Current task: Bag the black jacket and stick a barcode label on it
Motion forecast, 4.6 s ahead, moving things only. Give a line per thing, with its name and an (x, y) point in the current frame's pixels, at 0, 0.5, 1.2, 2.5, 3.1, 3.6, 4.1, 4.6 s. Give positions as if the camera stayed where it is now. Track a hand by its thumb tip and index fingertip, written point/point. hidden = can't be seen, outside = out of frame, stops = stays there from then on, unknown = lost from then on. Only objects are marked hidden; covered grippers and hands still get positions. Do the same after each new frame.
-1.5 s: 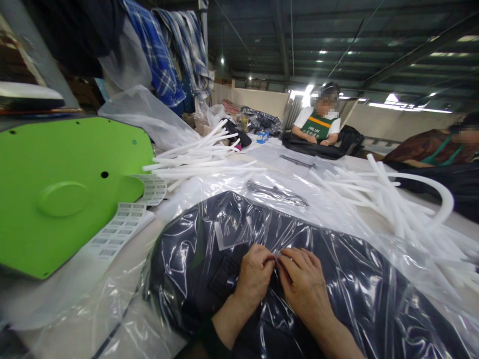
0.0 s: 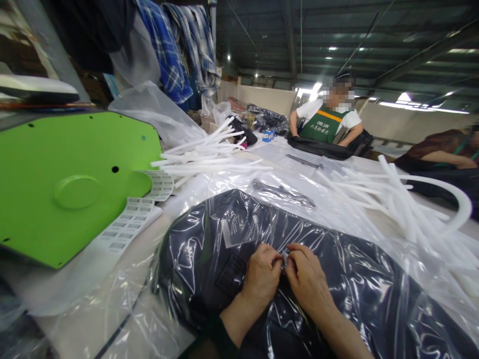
small white barcode label: (284, 257) (288, 257) (287, 256) (295, 245) (293, 257) (279, 260) (307, 255) (293, 260)
left hand: (276, 260)/(284, 263) (276, 260)/(283, 262) (280, 263)/(285, 261) (286, 264)/(288, 257) (278, 258)/(284, 262) (277, 260)/(280, 257) (306, 317)/(305, 302) (312, 330)/(302, 301)
right hand: (291, 259)/(287, 259) (294, 257)/(291, 261) (292, 255)/(289, 260) (301, 248)/(299, 246) (307, 256)/(302, 248) (295, 260)/(287, 262) (307, 249)/(304, 247) (291, 255)/(292, 260)

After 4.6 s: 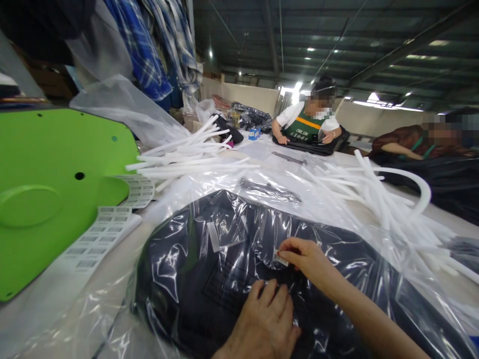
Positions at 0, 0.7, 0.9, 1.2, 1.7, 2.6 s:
black jacket: (275, 282) (275, 282) (275, 282) (275, 282) (275, 282) (290, 296)
clear plastic bag: (268, 274) (268, 274) (268, 274) (268, 274) (268, 274) (293, 308)
left hand: (303, 326)/(293, 298) (302, 324)/(291, 298) (302, 324)/(291, 298) (302, 323)/(290, 297) (300, 323)/(291, 296) (298, 331)/(297, 308)
right hand: (279, 253)/(281, 258) (278, 254)/(277, 258) (276, 255)/(276, 258) (275, 256)/(275, 259) (278, 257)/(276, 255) (341, 333)/(332, 296)

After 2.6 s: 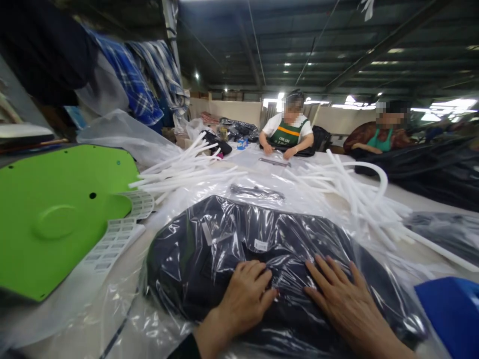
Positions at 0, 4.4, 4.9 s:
clear plastic bag: (266, 271) hidden (264, 253)

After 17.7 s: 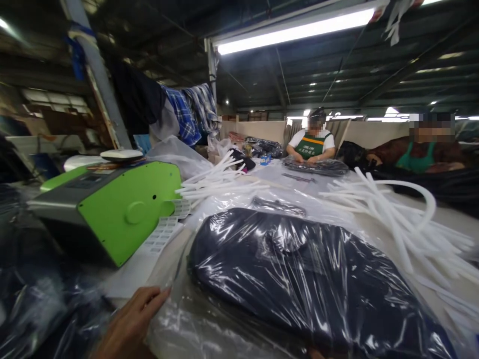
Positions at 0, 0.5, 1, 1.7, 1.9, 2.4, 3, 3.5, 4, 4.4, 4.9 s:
black jacket: (299, 277) (292, 282) (293, 274) (295, 272) (295, 277) (299, 278) (302, 278) (302, 278) (303, 279) (297, 269) (275, 262)
clear plastic bag: (292, 286) (287, 300) (290, 297) (292, 292) (293, 297) (295, 300) (297, 300) (299, 294) (302, 288) (292, 272) (277, 264)
left hand: (147, 310)/(167, 297) (279, 345)/(283, 315) (275, 338)/(290, 304) (205, 275)/(222, 270) (203, 281)/(221, 278) (204, 303)/(229, 284) (285, 335)/(308, 307) (285, 326)/(311, 322) (289, 324)/(306, 318) (307, 315)/(313, 308) (291, 317)/(309, 300)

